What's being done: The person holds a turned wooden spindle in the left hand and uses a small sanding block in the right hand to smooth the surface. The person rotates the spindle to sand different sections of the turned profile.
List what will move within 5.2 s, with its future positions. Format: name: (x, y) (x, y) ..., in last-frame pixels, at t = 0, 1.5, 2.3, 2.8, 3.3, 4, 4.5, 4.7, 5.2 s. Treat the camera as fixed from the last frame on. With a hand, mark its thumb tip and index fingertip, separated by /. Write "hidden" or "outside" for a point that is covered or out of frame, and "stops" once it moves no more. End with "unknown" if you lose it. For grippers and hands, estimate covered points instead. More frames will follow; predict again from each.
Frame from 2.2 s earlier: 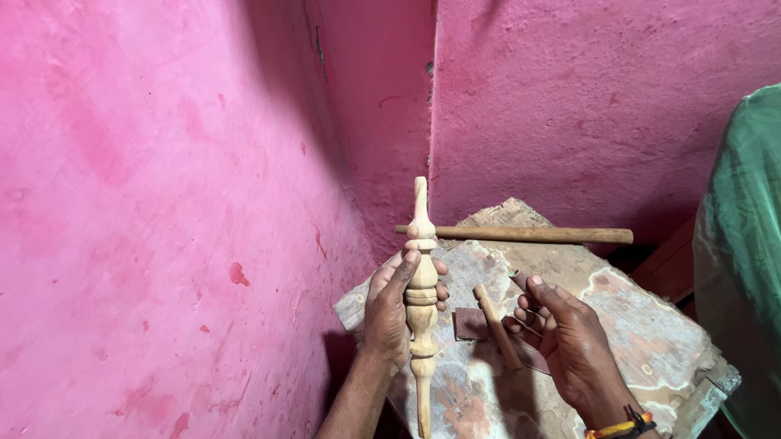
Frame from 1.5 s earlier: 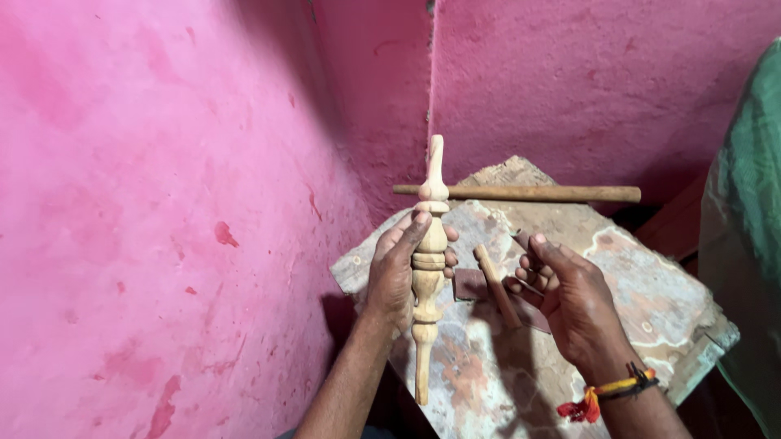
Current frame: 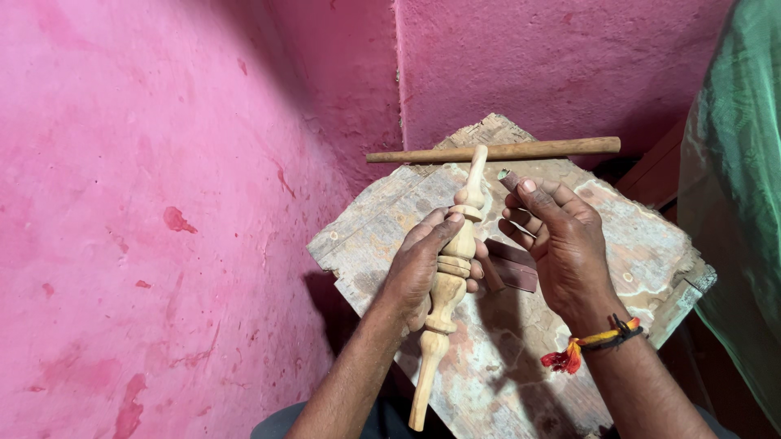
turned wooden spindle: (453, 267) (460, 288) (457, 291) (461, 293) (461, 300) (460, 302) (461, 299) (454, 299) (453, 297)
small rolled sandpaper block: (512, 183) (510, 181) (498, 200) (511, 183) (510, 186) (505, 207) (516, 181) (499, 202) (491, 209)
left hand: (454, 216)/(471, 212) (476, 222)/(483, 200) (467, 218)/(485, 205) (470, 223)/(485, 210) (486, 241)/(489, 211) (479, 230)/(493, 210) (495, 247)/(494, 219) (488, 239)/(491, 216) (480, 228)/(489, 205)
right hand: (526, 189)/(515, 186) (523, 189)/(521, 172) (512, 206)/(509, 200) (518, 203)/(520, 195) (520, 204)/(519, 199) (518, 206)/(513, 207) (519, 206)/(518, 196) (512, 214)/(512, 206) (504, 209)/(501, 197)

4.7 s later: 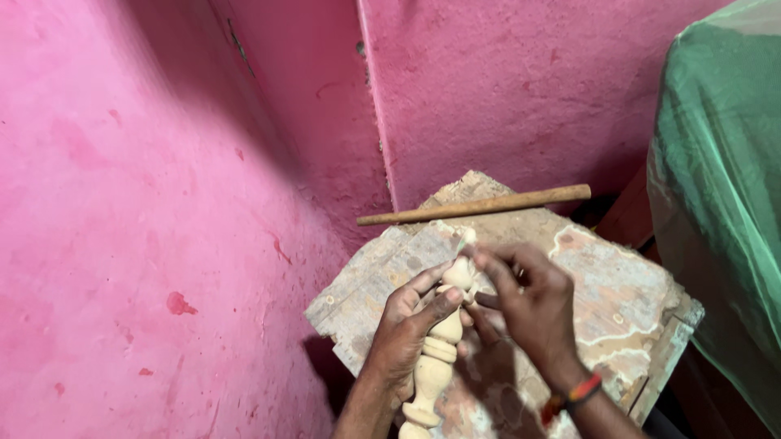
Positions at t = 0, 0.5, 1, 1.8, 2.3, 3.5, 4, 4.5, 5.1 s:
turned wooden spindle: (438, 350) (436, 348) (434, 340) (434, 337) (427, 332) stops
small rolled sandpaper block: (471, 254) (462, 262) (461, 251) (451, 253) (444, 265) (449, 256) (449, 274) (458, 258) (454, 262)
left hand: (461, 292)/(465, 267) (451, 283)/(461, 258) (440, 281)/(449, 259) (441, 275)/(445, 252) (433, 273)/(435, 248) (437, 275)/(433, 246) (435, 272)/(437, 248) (428, 271)/(441, 251) (423, 266)/(443, 250)
right hand: (483, 264)/(483, 256) (474, 261)/(471, 249) (473, 265)/(467, 255) (460, 273)/(456, 254) (456, 279)/(453, 264) (455, 276)/(453, 264) (459, 278)/(457, 258) stops

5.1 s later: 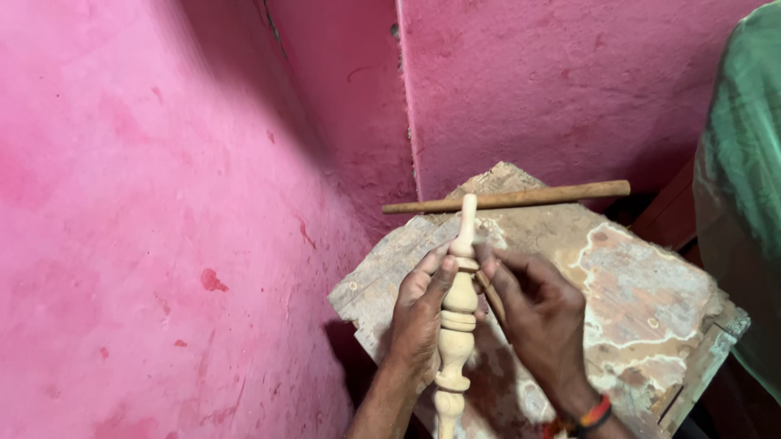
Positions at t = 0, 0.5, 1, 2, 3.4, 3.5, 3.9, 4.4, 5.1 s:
turned wooden spindle: (458, 321) (463, 322) (441, 321) (487, 268) (441, 310) (445, 313) (466, 329) (466, 325) (450, 320)
small rolled sandpaper block: (483, 254) (488, 237) (494, 265) (507, 254) (492, 260) (489, 265) (504, 271) (504, 269) (502, 283)
left hand: (453, 255)/(473, 240) (459, 260)/(476, 245) (423, 256)/(452, 232) (451, 279)/(431, 242) (438, 250)/(446, 228) (448, 255)/(449, 225) (482, 276)/(483, 240) (475, 270)/(479, 241) (472, 267)/(475, 241)
right hand: (491, 265)/(490, 247) (493, 263)/(492, 246) (507, 265)/(486, 271) (516, 255)/(496, 248) (507, 266)/(495, 249) (506, 266)/(490, 254) (514, 262)/(498, 271) (517, 266)/(506, 273) (512, 277)/(499, 280)

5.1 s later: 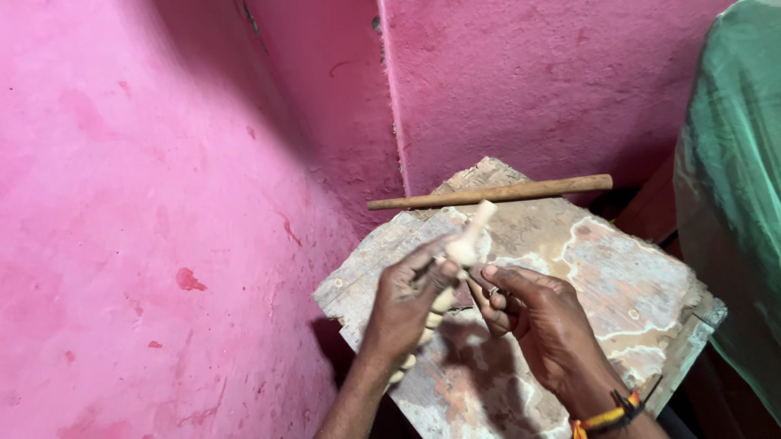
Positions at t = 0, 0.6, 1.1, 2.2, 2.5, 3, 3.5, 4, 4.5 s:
small rolled sandpaper block: (483, 280) (479, 280) (476, 279) (474, 277) (475, 279) (478, 276) (476, 276) (470, 277) (464, 277)
left hand: (453, 265)/(456, 239) (449, 264)/(453, 243) (437, 259)/(444, 245) (440, 251)/(458, 243) (438, 253)/(458, 247) (451, 256)/(459, 241) (461, 261)/(443, 265) (450, 249)/(442, 261) (444, 249)/(444, 259)
right hand: (493, 274)/(481, 278) (487, 272)/(475, 277) (490, 272)/(475, 275) (490, 271)/(474, 277) (489, 270)/(474, 276) (487, 269)/(474, 274) (483, 269)/(470, 272) (479, 273)/(468, 279) (477, 267)/(464, 274)

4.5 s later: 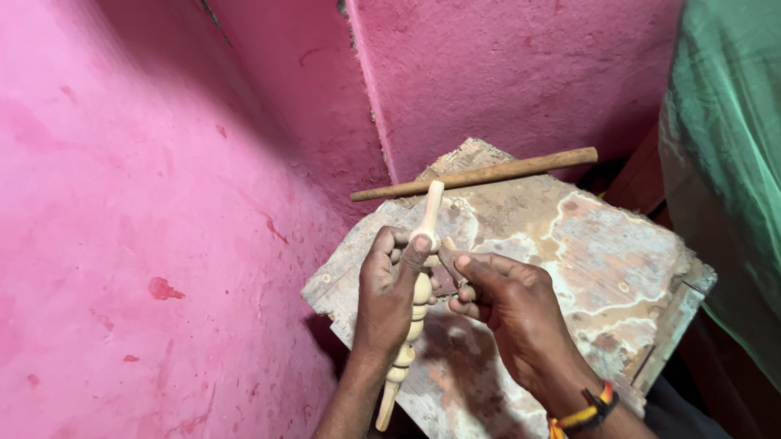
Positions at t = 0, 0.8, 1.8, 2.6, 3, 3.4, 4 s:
turned wooden spindle: (417, 311) (432, 322) (422, 301) (433, 310) (425, 303) (429, 303) (435, 311)
small rolled sandpaper block: (451, 267) (459, 268) (457, 261) (470, 254) (461, 261) (461, 254) (469, 256)
left hand: (427, 239)/(430, 250) (425, 244)/(429, 250) (426, 241)/(439, 229) (436, 248)/(447, 233) (425, 240)/(441, 228) (418, 240)/(440, 238) (428, 245)/(450, 235)

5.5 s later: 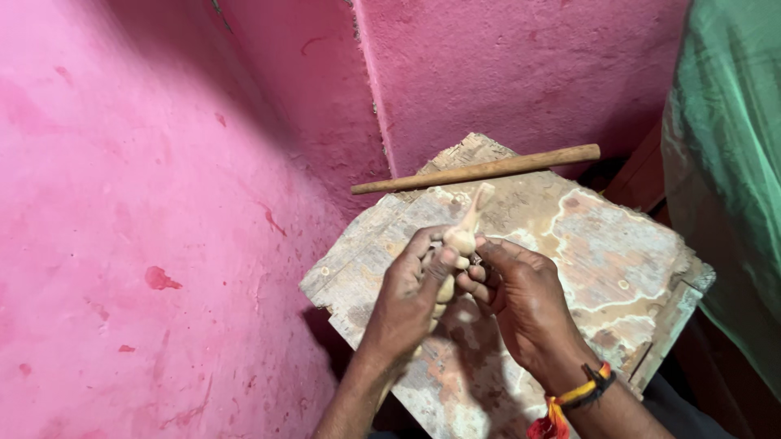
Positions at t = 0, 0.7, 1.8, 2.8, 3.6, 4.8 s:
turned wooden spindle: (434, 310) (421, 300) (434, 310) (436, 308) (423, 297) (421, 296)
left hand: (446, 248)/(460, 236) (430, 230)/(450, 228) (440, 242)/(441, 232) (441, 241)/(453, 214) (435, 228)/(446, 200) (450, 249)/(442, 226)

